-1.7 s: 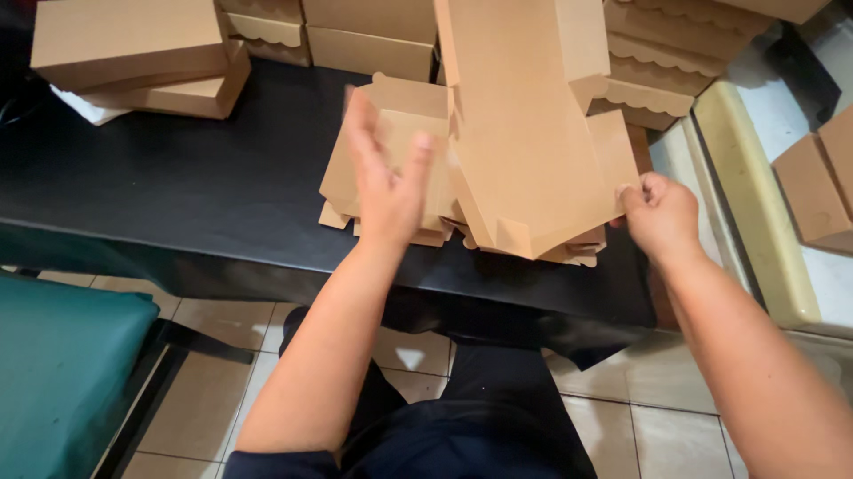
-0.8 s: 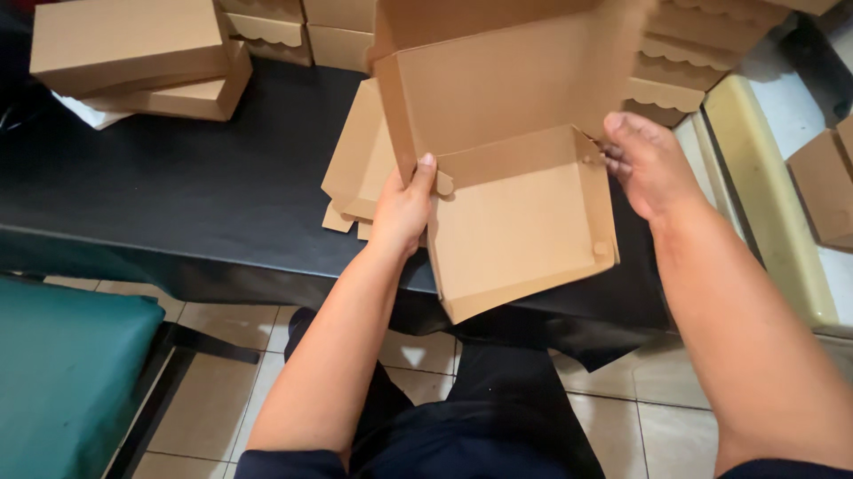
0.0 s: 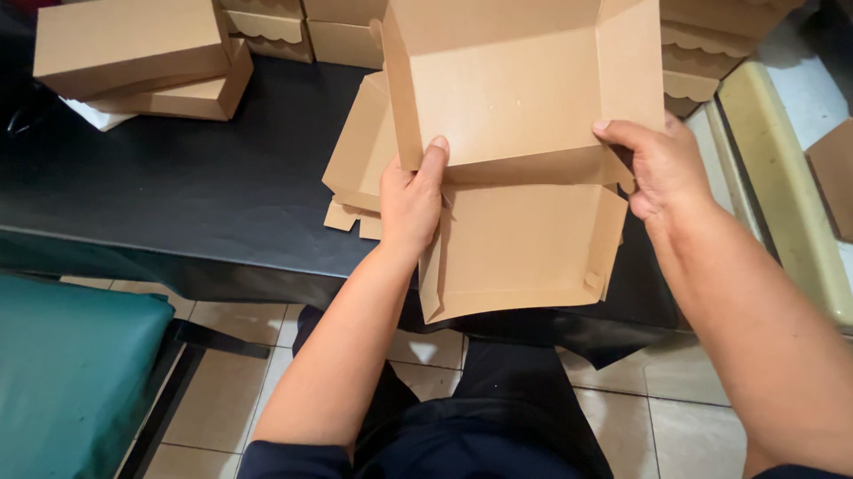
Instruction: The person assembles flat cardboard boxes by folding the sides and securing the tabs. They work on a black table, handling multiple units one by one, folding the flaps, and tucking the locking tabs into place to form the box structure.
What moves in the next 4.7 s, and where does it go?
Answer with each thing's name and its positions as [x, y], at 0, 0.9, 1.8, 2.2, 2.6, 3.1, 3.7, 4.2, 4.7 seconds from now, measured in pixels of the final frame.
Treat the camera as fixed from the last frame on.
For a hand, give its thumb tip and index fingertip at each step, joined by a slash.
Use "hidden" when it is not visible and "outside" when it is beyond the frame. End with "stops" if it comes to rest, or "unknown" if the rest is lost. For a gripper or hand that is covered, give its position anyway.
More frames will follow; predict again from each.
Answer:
brown cardboard folding box: [522, 162] [520, 191] [514, 201] [504, 200] [518, 195] [526, 189] [524, 173] stops
left hand: [439, 142]/[451, 145] [451, 161]/[422, 130] [430, 176]/[396, 164] [423, 252]/[421, 259] [450, 268]/[449, 276] [459, 262]/[461, 273] [463, 243]/[461, 252] [466, 247]/[457, 256] [467, 255]/[455, 260]
right hand: [606, 124]/[606, 103] [596, 158]/[581, 144] [423, 315]/[425, 279] [466, 274]/[459, 269] [477, 268]/[488, 276] [481, 262]/[493, 266] [486, 245]/[478, 244] [489, 243]/[479, 245] [488, 254]/[480, 246]

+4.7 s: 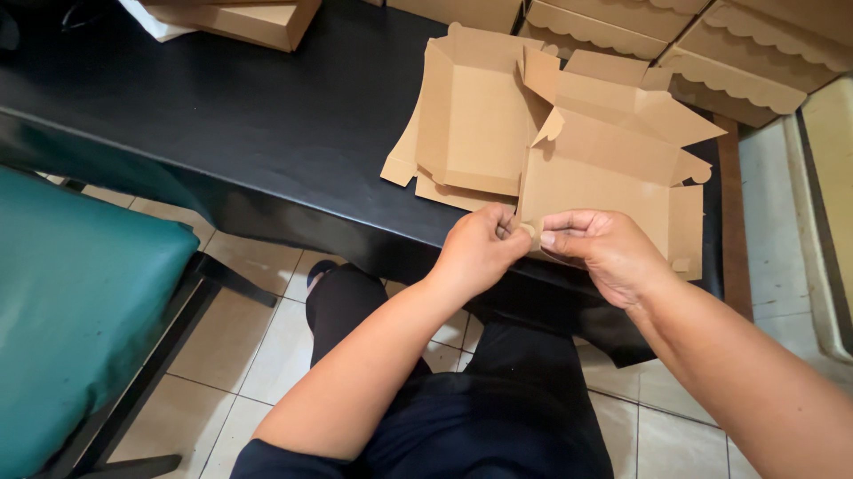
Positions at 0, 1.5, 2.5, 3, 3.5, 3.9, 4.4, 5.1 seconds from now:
left hand: [529, 235]/[512, 239] [525, 236]/[511, 241] [532, 244]/[513, 245] [528, 239]/[517, 246] [528, 236]/[517, 239] [527, 239]/[517, 241] [528, 234]/[523, 237] [501, 199]/[495, 214]
right hand: [548, 237]/[538, 228] [546, 242]/[539, 223] [557, 233]/[557, 213] [554, 231]/[555, 214] [555, 231]/[553, 214] [555, 235]/[556, 215] [555, 226]/[552, 209] [518, 202]/[514, 197]

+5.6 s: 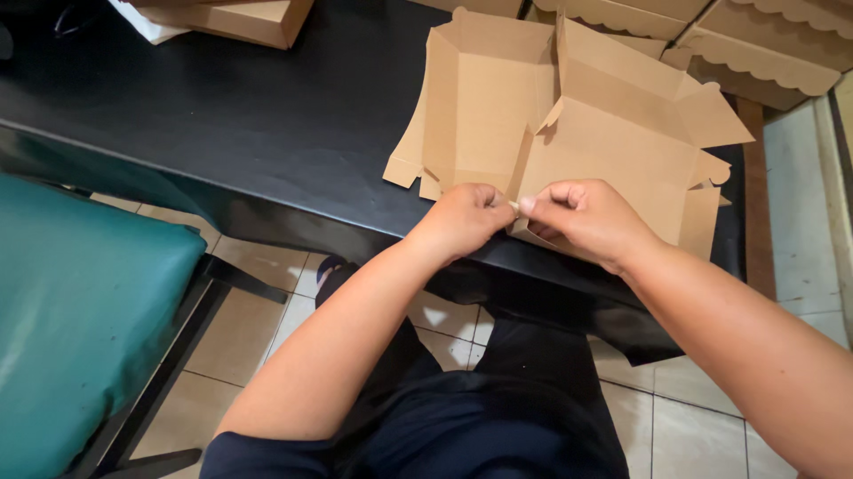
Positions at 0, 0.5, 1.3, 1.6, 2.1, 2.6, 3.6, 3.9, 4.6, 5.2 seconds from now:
left hand: [511, 212]/[503, 221] [516, 221]/[503, 227] [523, 227]/[506, 237] [524, 230]/[503, 243] [530, 222]/[514, 234] [529, 225]/[512, 238] [519, 212]/[510, 232] [520, 194]/[506, 219] [516, 221]/[511, 154] [506, 219]/[500, 169]
right hand: [532, 203]/[530, 217] [539, 214]/[534, 225] [542, 221]/[537, 228] [538, 222]/[538, 232] [536, 218]/[539, 233] [533, 219]/[535, 231] [533, 221]/[534, 225] [530, 212]/[526, 220] [514, 207]/[510, 210] [516, 191]/[513, 191]

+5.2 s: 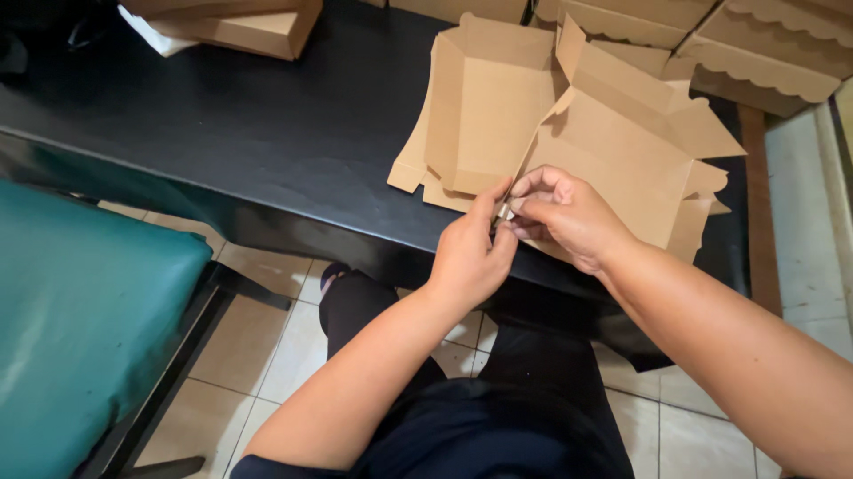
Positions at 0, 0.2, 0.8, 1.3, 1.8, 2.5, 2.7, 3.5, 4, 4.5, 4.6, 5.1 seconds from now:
brown cardboard folding box: [620, 146] [622, 147] [627, 138] [625, 139] [624, 142] [626, 148] [623, 153] [602, 167] [612, 178] [610, 151] [603, 151] [594, 166]
left hand: [510, 226]/[504, 179] [508, 226]/[501, 182] [505, 225]/[504, 180] [509, 228]/[503, 176] [517, 229]/[508, 177] [512, 226]/[501, 176] [518, 215]/[512, 182] [499, 139]/[477, 143] [546, 126]/[549, 125] [537, 107]/[535, 121] [537, 102]/[540, 109] [528, 125]/[506, 95]
right hand: [520, 199]/[517, 200] [514, 199]/[517, 197] [513, 211]/[511, 213] [512, 213]/[508, 211] [522, 219]/[516, 224] [506, 213]/[519, 217] [521, 220]/[526, 212] [692, 194]/[691, 182] [715, 185]/[706, 182] [689, 171]/[691, 150] [694, 161]/[692, 138] [688, 162]/[675, 142]

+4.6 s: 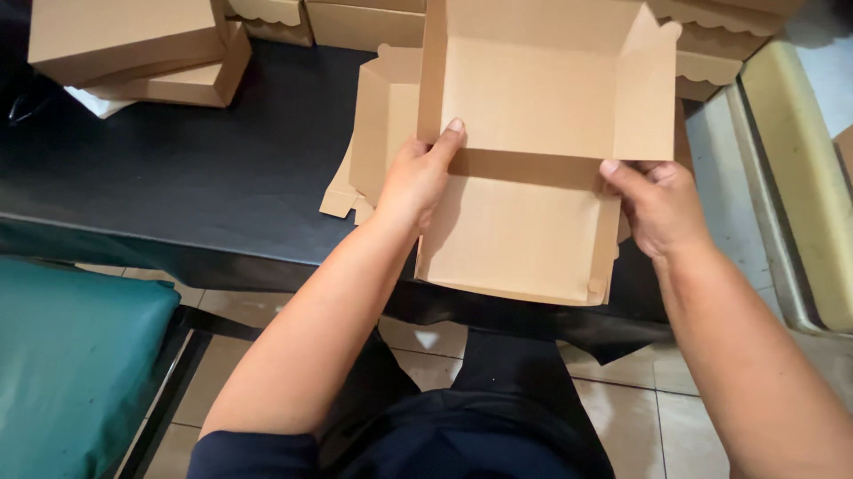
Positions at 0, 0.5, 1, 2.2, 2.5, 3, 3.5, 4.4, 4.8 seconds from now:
brown cardboard folding box: [526, 162] [522, 177] [505, 168] [499, 144] [490, 118] [497, 131] [507, 131] [504, 169] [559, 99]
left hand: [457, 125]/[466, 130] [452, 146]/[431, 121] [426, 112]/[420, 107] [430, 102]/[418, 80] [571, 133]/[553, 131] [588, 206]/[573, 159] [363, 57]/[385, 44] [435, 73]/[445, 62] [344, 56]/[414, 88]
right hand: [609, 163]/[606, 142] [606, 165]/[596, 147] [599, 119]/[568, 114] [559, 142]/[554, 113] [558, 138]/[560, 114] [587, 129]/[574, 110] [588, 126]/[590, 87] [600, 114]/[605, 113] [650, 104]/[651, 89]

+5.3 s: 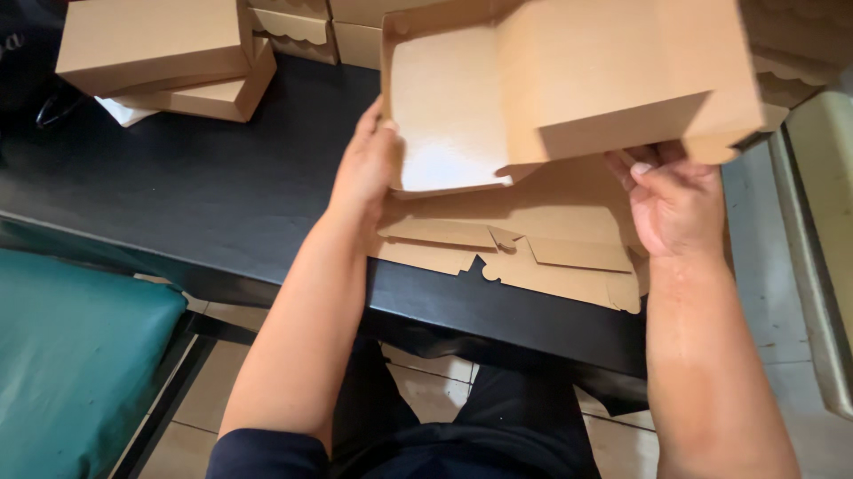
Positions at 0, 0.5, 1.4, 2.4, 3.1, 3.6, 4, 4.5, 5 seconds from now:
brown cardboard folding box: [546, 93] [495, 116] [479, 105] [466, 122] [462, 128] [460, 129] [461, 127] [466, 117] [473, 119]
left hand: [395, 128]/[395, 98] [364, 82]/[351, 55] [540, 153]/[540, 149] [531, 168]/[541, 169] [540, 157]/[553, 144] [537, 160]/[557, 153] [538, 173]/[558, 170] [552, 166]/[544, 155] [560, 161]/[569, 151]
right hand: [641, 167]/[665, 112] [600, 188]/[611, 166] [585, 178]/[589, 177] [560, 197]/[566, 193] [568, 184]/[591, 145] [579, 184]/[589, 158] [571, 183]/[579, 176] [576, 174]/[594, 145] [571, 165]/[585, 154]

